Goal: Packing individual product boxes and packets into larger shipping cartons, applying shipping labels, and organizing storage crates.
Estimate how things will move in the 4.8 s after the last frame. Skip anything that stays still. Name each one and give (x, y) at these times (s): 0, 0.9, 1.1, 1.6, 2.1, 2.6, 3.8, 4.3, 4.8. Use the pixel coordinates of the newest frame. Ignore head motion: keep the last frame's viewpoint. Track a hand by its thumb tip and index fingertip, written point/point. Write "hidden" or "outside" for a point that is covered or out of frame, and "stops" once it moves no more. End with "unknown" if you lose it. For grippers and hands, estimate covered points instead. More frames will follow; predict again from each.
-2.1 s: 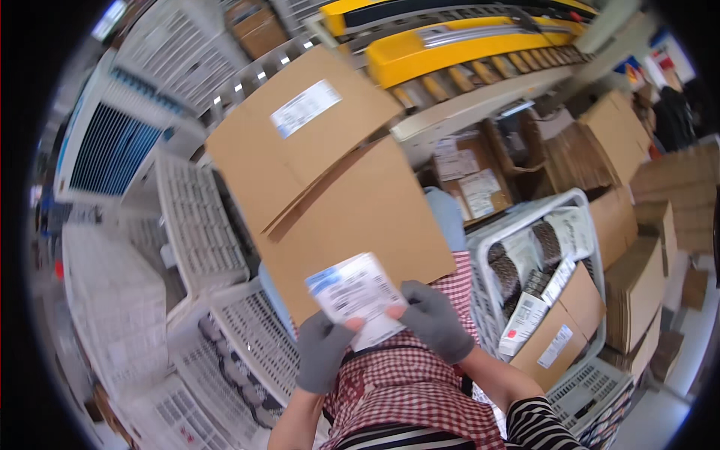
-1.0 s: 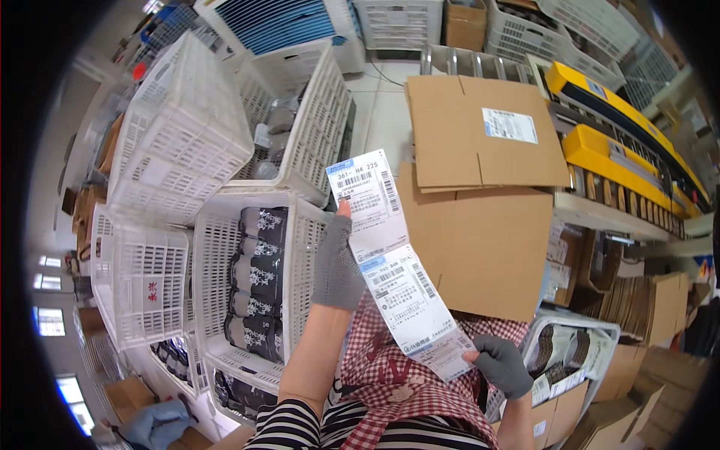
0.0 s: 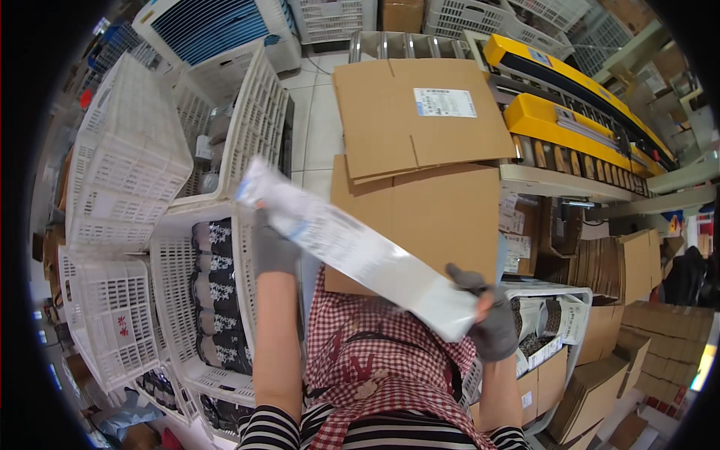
shipping label backing strip: (354, 250) (338, 279) (340, 280) (317, 317) (359, 218) (381, 261) (327, 294) (332, 293) (322, 316)
white shipping label: (441, 306) (442, 242) (427, 239) (435, 283) (446, 119) stops
white shipping label: (354, 250) (339, 309) (340, 310) (317, 357) (361, 280) (386, 302) (434, 242) (423, 244) (431, 286)
white shipping label: (279, 200) (336, 241) (337, 242) (318, 293) (354, 160) (371, 199) (326, 250) (331, 254) (319, 283)
flattened cardboard carton: (414, 225) (414, 225) (414, 225) (407, 265) (425, 130) stops
flattened cardboard carton: hidden hidden hidden hidden (464, 223) (464, 223) (464, 223) (426, 233) (432, 262)
left hand: (256, 204)/(271, 197) (325, 237)/(329, 240) (324, 242)/(326, 241) (308, 284)/(315, 285) (325, 152)/(342, 162) (345, 192)/(362, 195) (315, 245)/(318, 243) (320, 248)/(322, 242) (300, 273)/(303, 283)
right hand: (467, 314)/(472, 308) (399, 220)/(406, 194) (458, 217)/(473, 197) (505, 265)/(514, 247) (405, 241)/(420, 184) (413, 267)/(407, 252) (401, 235)/(406, 211) (484, 242)/(494, 226) (501, 288)/(500, 269)

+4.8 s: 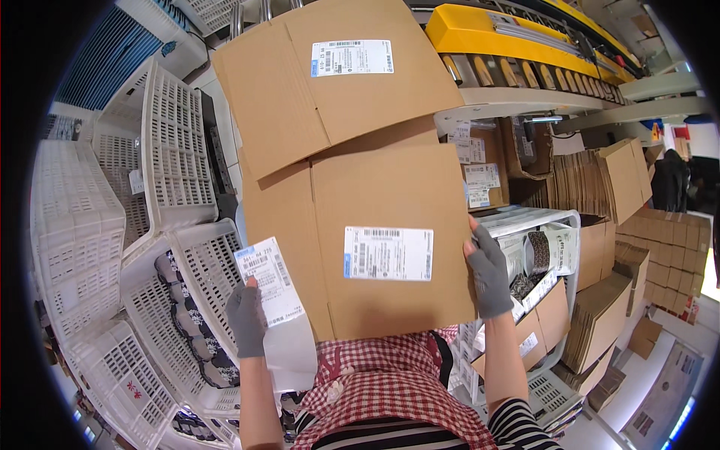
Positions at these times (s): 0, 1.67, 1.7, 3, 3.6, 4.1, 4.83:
shipping label backing strip: (283, 317) (351, 278) (352, 279) (285, 222) (236, 250) (338, 241) (221, 194)
white shipping label: (388, 253) (338, 75) stops
white shipping label: (270, 283) (331, 239) (332, 240) (352, 206) (389, 191) (367, 200) (371, 196)
flattened cardboard carton: (358, 247) (317, 85) stops
left hand: (248, 281)/(254, 290) (350, 326)/(336, 283) (349, 324)/(337, 286) (235, 246)/(238, 230) (223, 268)/(219, 250) (295, 260)/(297, 245) (213, 204)/(220, 212)
right hand: (468, 242)/(465, 217) (384, 267)/(371, 266) (384, 268)/(371, 267) (412, 203)/(403, 200) (343, 218)/(336, 190) (353, 248)/(325, 234) (385, 228)/(374, 212)

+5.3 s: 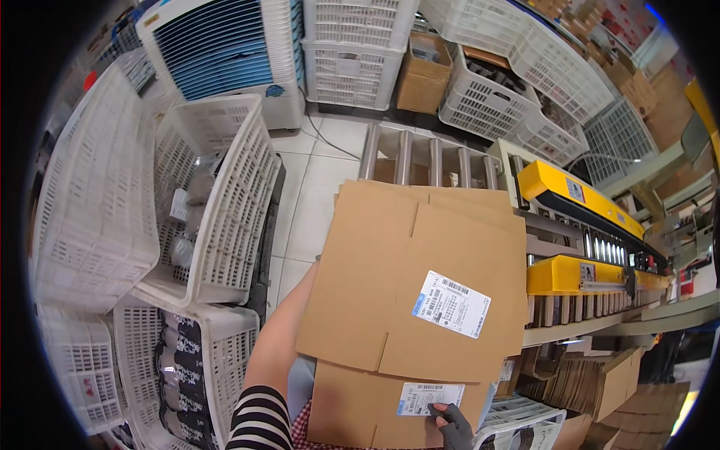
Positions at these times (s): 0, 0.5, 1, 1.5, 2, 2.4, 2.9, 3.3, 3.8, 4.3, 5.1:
white shipping label: (451, 304) (451, 304) (449, 304) (451, 291) (440, 319) hidden hidden hidden hidden hidden hidden
white shipping label: (431, 399) (430, 397) (425, 397) (415, 417) (457, 435) outside outside (467, 448) outside outside (437, 418)
flattened cardboard carton: (419, 287) (419, 287) (422, 287) (418, 275) (405, 297) hidden hidden hidden hidden hidden hidden
flattened cardboard carton: (396, 405) (396, 409) (400, 407) (404, 418) (437, 431) (426, 447) outside (444, 433) outside outside (415, 413)
stack of flattened cartons: (422, 281) (422, 281) (430, 287) (430, 279) (425, 303) (424, 430) outside (436, 416) (465, 418) (474, 429) (412, 403)
left hand: (331, 247)/(349, 255) (294, 224)/(326, 237) (327, 267)/(334, 258) (318, 261)/(329, 252) (286, 277)/(301, 262) (288, 401)/(289, 370) (228, 381)/(211, 322) (273, 361)/(264, 346) outside outside (319, 361)/(318, 348)
right hand: (440, 420)/(435, 409) (470, 411)/(474, 401) (476, 397)/(483, 385) (454, 400)/(449, 392) (495, 426)/(489, 411) (485, 438)/(481, 410) (560, 442)/(574, 373) (499, 417)/(509, 379) (529, 391)/(515, 371) (528, 391)/(512, 376) (478, 378)/(479, 361)

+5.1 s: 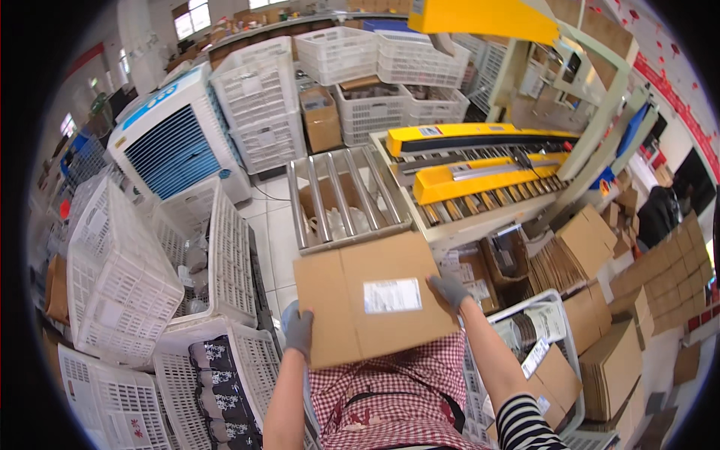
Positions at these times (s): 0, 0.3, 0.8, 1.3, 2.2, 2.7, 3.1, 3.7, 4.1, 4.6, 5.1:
flattened cardboard carton: (375, 299) (369, 294) (373, 301) (355, 295) (367, 314) stops
stack of flattened cartons: (375, 299) (369, 294) (373, 301) (354, 294) (364, 314) stops
white plastic crate with white wrapped items: (122, 270) (122, 270) (122, 270) (122, 270) (122, 270) (123, 260) (146, 229) (133, 228) (123, 218) (125, 228) (125, 228)
left hand: (311, 309)/(311, 308) (311, 305)/(304, 301) (317, 342)/(309, 335) (250, 386)/(245, 384) outside outside (219, 358)/(231, 361) (131, 269)/(129, 277) (119, 241)/(117, 254) (150, 306)/(154, 321) (166, 348)/(171, 354)
right hand: (428, 277)/(429, 270) (422, 275)/(434, 260) (433, 287)/(433, 271) (360, 296)/(363, 293) (136, 265)/(137, 286) (149, 259)/(150, 267) (184, 182)/(185, 189) (178, 171)/(181, 180) (155, 159)/(156, 170) (179, 208)/(188, 213) (153, 314)/(157, 315)

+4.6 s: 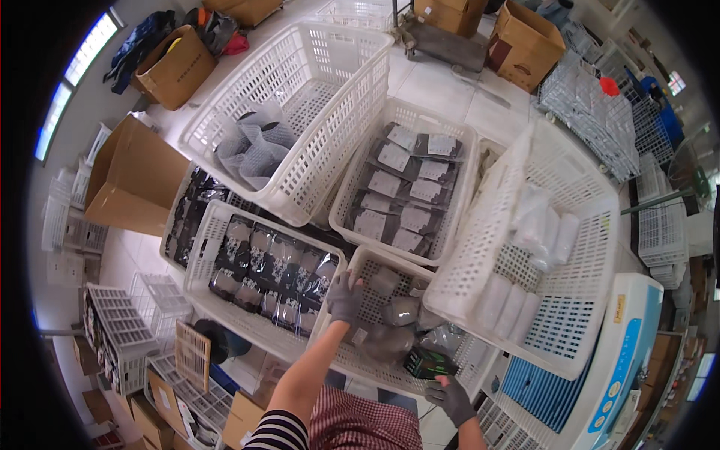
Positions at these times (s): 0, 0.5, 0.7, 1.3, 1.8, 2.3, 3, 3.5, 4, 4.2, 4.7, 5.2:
dark product packets with white label: hidden (426, 171) (426, 171) (426, 171) (426, 173) (398, 172) (380, 229) (293, 300) (265, 285) stops
left hand: (361, 282)/(349, 271) (350, 233)/(343, 233) (355, 227)/(349, 231) (349, 232)/(345, 234) (347, 234)/(342, 235) (351, 235)/(346, 236) (314, 270)/(313, 262) (266, 433)/(256, 430) (260, 413)/(257, 400) (252, 411)/(254, 403) (250, 393)/(251, 386) (314, 244)/(307, 252)
right hand: (446, 376)/(438, 377) (399, 228)/(397, 232) (410, 213)/(409, 215) (428, 181)/(425, 183) (421, 176)/(415, 177) (416, 193)/(416, 197) (412, 227)/(410, 224) (301, 276)/(308, 276) (343, 321)/(334, 305) (344, 318)/(337, 305) (341, 324)/(336, 311) (332, 324)/(332, 313)

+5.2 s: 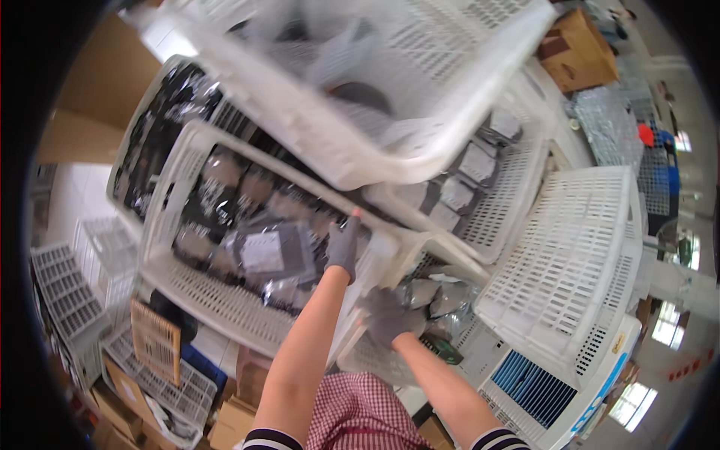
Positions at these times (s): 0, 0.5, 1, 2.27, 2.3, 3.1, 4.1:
dark product packets with white label: (477, 164) (477, 164) (477, 164) (464, 230) (452, 233) (302, 284) (302, 284)
left hand: (369, 216)/(340, 216) (339, 204)/(341, 218) (352, 210)/(350, 227) (348, 202)/(341, 211) (352, 204)/(345, 213) (363, 220)/(360, 242) (377, 232)/(374, 242)
right hand: (366, 319)/(366, 304) (367, 315)/(363, 303) (461, 188)/(459, 193) (509, 247)/(499, 257) (503, 257)/(493, 266) (451, 190)/(444, 191) (465, 157)/(462, 156)

